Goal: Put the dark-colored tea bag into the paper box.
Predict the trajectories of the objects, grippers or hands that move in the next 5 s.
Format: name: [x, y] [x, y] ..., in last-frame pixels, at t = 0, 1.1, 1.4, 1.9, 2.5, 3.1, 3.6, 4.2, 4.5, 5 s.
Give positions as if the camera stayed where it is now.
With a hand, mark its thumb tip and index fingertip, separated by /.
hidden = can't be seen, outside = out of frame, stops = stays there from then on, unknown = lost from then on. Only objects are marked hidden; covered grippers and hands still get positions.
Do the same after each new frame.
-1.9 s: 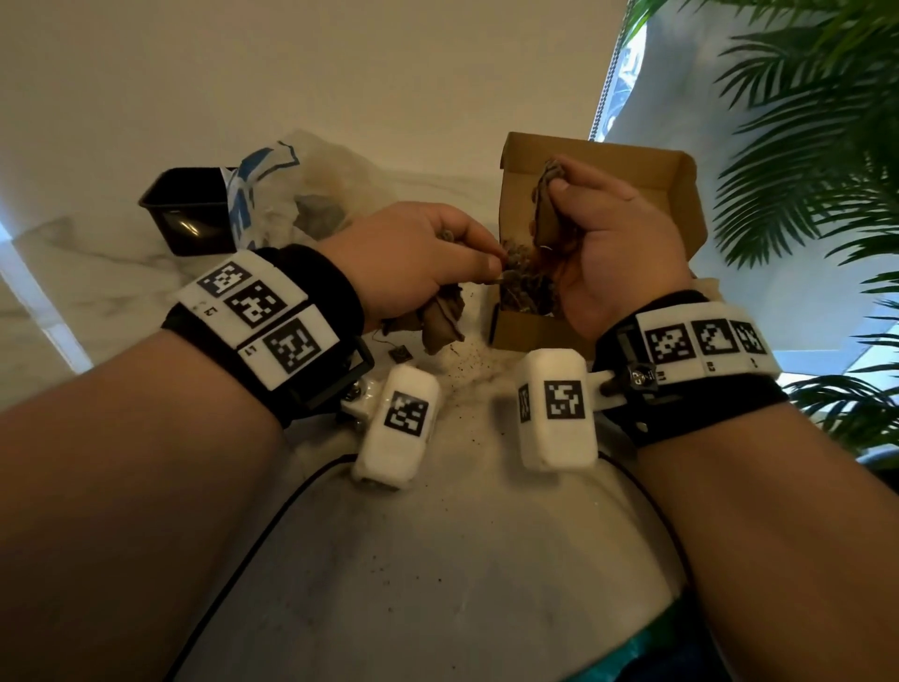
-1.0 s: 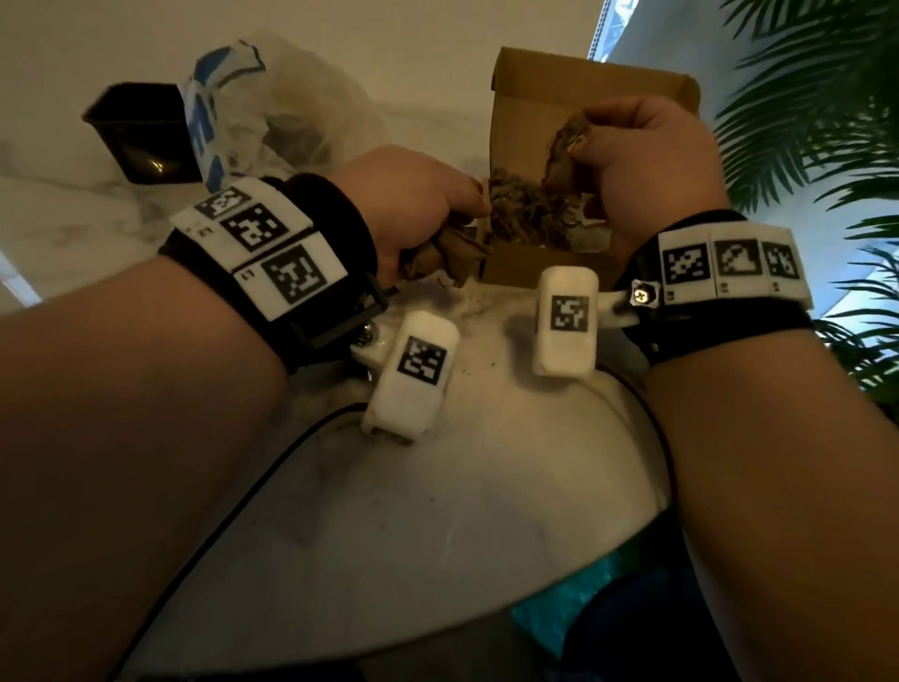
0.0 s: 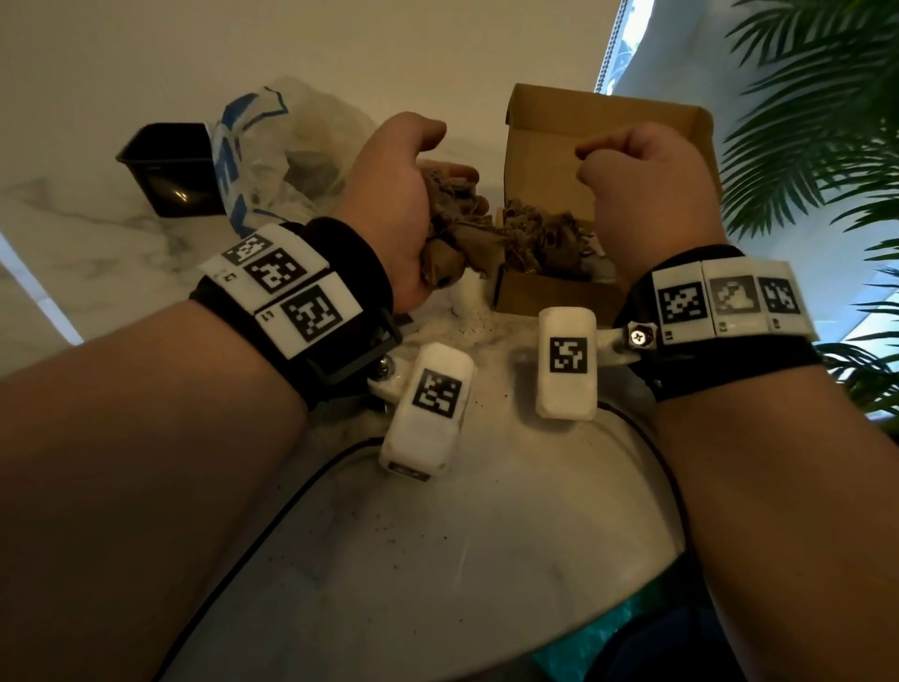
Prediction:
bunch of dark tea bags: [455, 232] [436, 230] [436, 237] [437, 243] [439, 276] [446, 307] [422, 193] [416, 210] [409, 214] [398, 214]
dark brown tea bag: hidden [474, 205] [507, 169] [537, 169] [568, 156] [526, 211] hidden hidden hidden hidden
dark brown tea bag: hidden hidden hidden hidden hidden hidden hidden [446, 185] [464, 179] [489, 202]
left hand: [434, 136]/[474, 184] [404, 104]/[444, 162] [413, 118]/[440, 171] [461, 133]/[463, 161] [485, 220]/[476, 231] [508, 260]/[509, 239] [384, 85]/[429, 148] [417, 157]/[398, 155] [402, 163]/[402, 152] [394, 149]/[404, 140]
right hand: [593, 158]/[577, 140] [481, 205]/[483, 192] [520, 181]/[504, 142] [532, 161]/[534, 136] [564, 145]/[553, 123] [534, 202]/[521, 187] [485, 124]/[487, 116] [454, 193]/[452, 176] [491, 179]/[472, 165] [464, 177]/[461, 185]

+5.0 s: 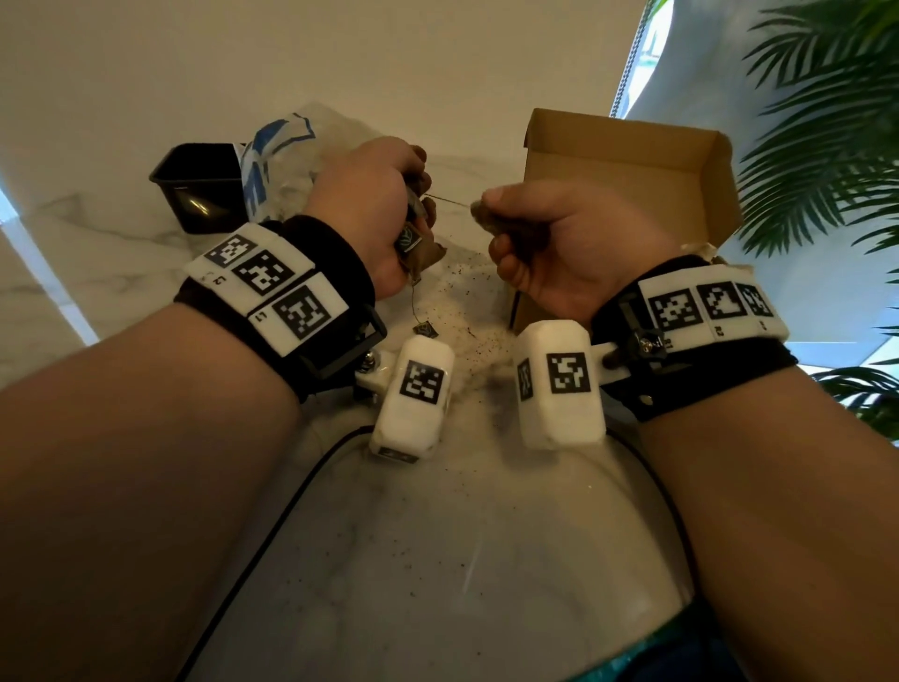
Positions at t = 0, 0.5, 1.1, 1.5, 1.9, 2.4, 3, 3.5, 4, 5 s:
bunch of dark tea bags: [417, 235] [425, 233] [421, 224] [447, 244] [451, 246] [436, 234] [400, 264] [448, 248] [441, 234] [444, 212]
dark brown tea bag: [508, 225] [518, 213] [568, 164] [563, 165] [562, 164] [564, 191] [516, 208] [552, 191] [506, 196] [576, 225]
dark brown tea bag: hidden hidden [441, 307] [441, 307] [441, 307] [441, 307] [422, 308] [436, 311] [434, 310] [437, 334]
left hand: [416, 172]/[425, 164] [443, 163]/[450, 173] [419, 177]/[433, 185] [486, 192]/[497, 178] [487, 193]/[499, 192] [460, 172]/[467, 180] [424, 172]/[431, 181] [504, 207]/[512, 197] [485, 165]/[476, 168] [511, 279]/[526, 259]
right hand: [484, 201]/[480, 208] [515, 175]/[488, 172] [573, 119]/[553, 104] [567, 116]/[540, 101] [561, 119]/[526, 98] [555, 138]/[495, 112] [502, 185]/[485, 134] [552, 169]/[566, 130] [509, 166]/[519, 138] [578, 227]/[582, 197]

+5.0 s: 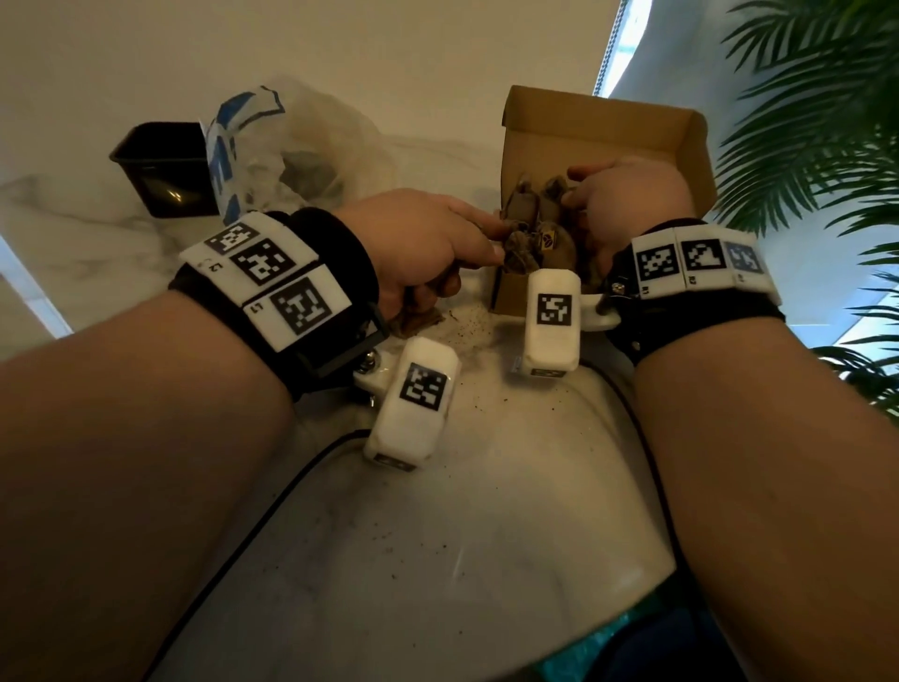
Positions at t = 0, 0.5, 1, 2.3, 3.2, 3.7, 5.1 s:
bunch of dark tea bags: [422, 191] [423, 179] [360, 111] [411, 225] hidden hidden [426, 212]
dark brown tea bag: [417, 318] [428, 294] [415, 256] [578, 136] [527, 214] [532, 137] [496, 172]
left hand: [492, 260]/[507, 241] [433, 121]/[455, 156] [350, 46]/[392, 78] [438, 171]/[444, 199] [400, 111]/[406, 121] [475, 193]/[484, 194] [467, 144]/[464, 154]
right hand: [560, 209]/[563, 178] [580, 135]/[575, 121] [413, 226]/[416, 173] [586, 101]/[586, 87] [502, 175]/[466, 175] [540, 120]/[532, 67] [498, 152]/[503, 118]

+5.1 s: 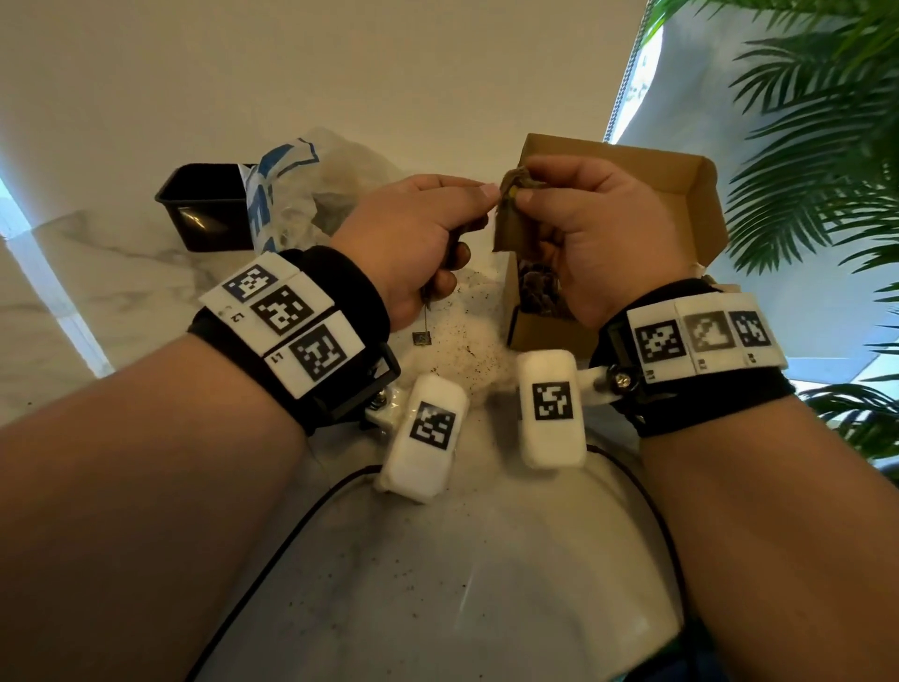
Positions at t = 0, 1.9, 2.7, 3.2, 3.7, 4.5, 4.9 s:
bunch of dark tea bags: [448, 253] [441, 283] [433, 289] [432, 291] [432, 260] hidden hidden
dark brown tea bag: [515, 218] [544, 245] [544, 245] [544, 245] [544, 245] hidden hidden
dark brown tea bag: hidden hidden hidden hidden hidden [501, 222] [542, 210]
dark brown tea bag: hidden hidden hidden hidden hidden [439, 261] [419, 261]
left hand: [488, 193]/[485, 201] [460, 242]/[454, 258] [451, 251]/[448, 258] [450, 251]/[447, 260] [429, 197]/[441, 239] [464, 219]/[470, 226] [428, 233]/[458, 203]
right hand: [517, 200]/[523, 170] [554, 188]/[530, 175] [522, 244]/[525, 239] [570, 199]/[571, 192] [585, 188]/[587, 205] [507, 195]/[502, 207] [544, 181]/[532, 192]

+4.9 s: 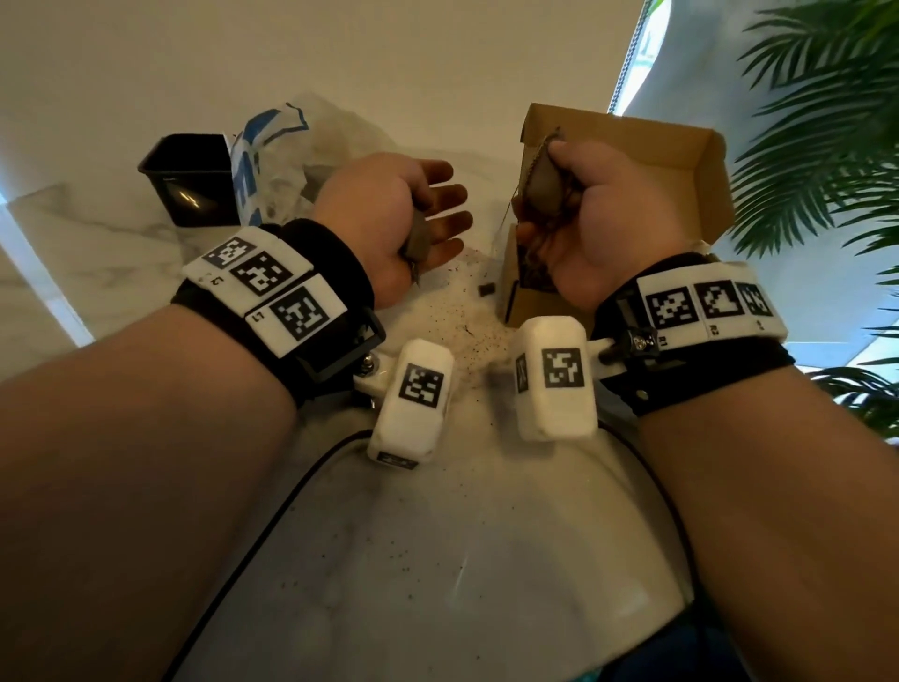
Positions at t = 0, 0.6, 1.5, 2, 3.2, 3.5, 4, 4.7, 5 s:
dark brown tea bag: [544, 183] [535, 180] [547, 161] [571, 157] [496, 205] [495, 208] [603, 187] [595, 244] [599, 252]
dark brown tea bag: [416, 236] [432, 266] [420, 262] [412, 270] [436, 242] [439, 241] [428, 278] [436, 248] [438, 240]
left hand: [425, 207]/[457, 175] [489, 193]/[494, 206] [469, 189]/[475, 198] [468, 206]/[477, 212] [485, 174]/[485, 179] [488, 176]/[490, 179] [471, 219]/[476, 219] [457, 213]/[457, 215] [448, 188]/[467, 210]
right hand: [546, 151]/[534, 164] [541, 149]/[532, 167] [562, 131]/[541, 81] [582, 137]/[577, 96] [503, 185]/[499, 158] [505, 185]/[510, 148] [625, 162]/[628, 138] [578, 216]/[577, 208] [589, 201]/[574, 190]

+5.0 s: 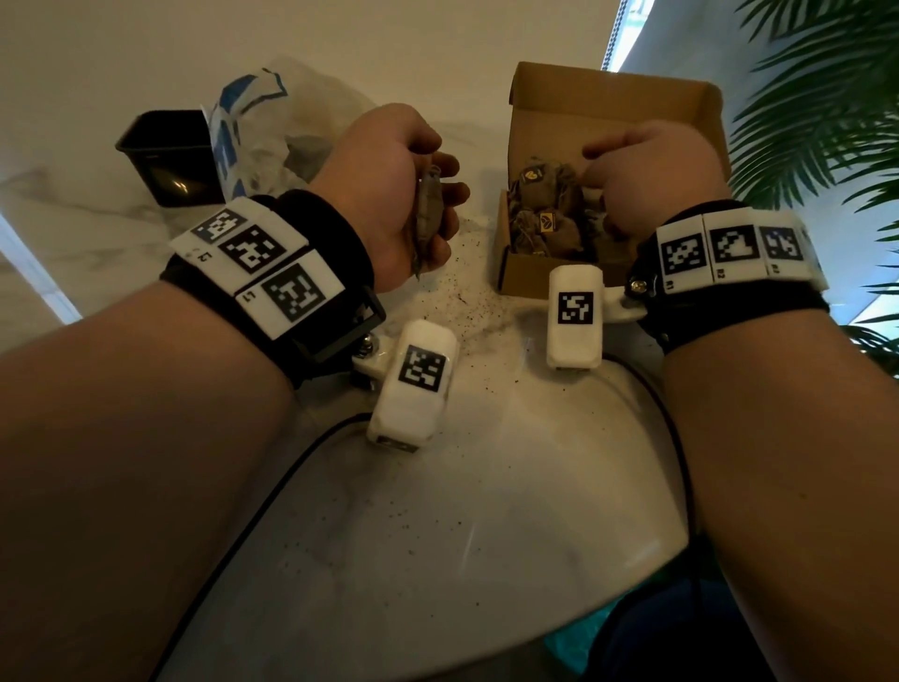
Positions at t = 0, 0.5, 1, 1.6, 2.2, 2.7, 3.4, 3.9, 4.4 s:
dark brown tea bag: [427, 207] [450, 196] [489, 169] [522, 153] [558, 147] [550, 126] [562, 127] [548, 149] [521, 155]
left hand: [434, 151]/[455, 174] [416, 86]/[473, 140] [462, 134]/[501, 185] [455, 164]/[454, 163] [412, 125]/[426, 122] [457, 169]/[466, 173] [466, 208]/[475, 200] [514, 167]/[513, 160] [483, 136]/[483, 137]
right hand: [581, 161]/[566, 150] [453, 139]/[455, 159] [492, 112]/[493, 128] [534, 109]/[536, 111] [543, 78]/[488, 71] [555, 111]/[547, 50] [569, 108]/[558, 73] [550, 124]/[542, 97] [530, 139]/[531, 105]

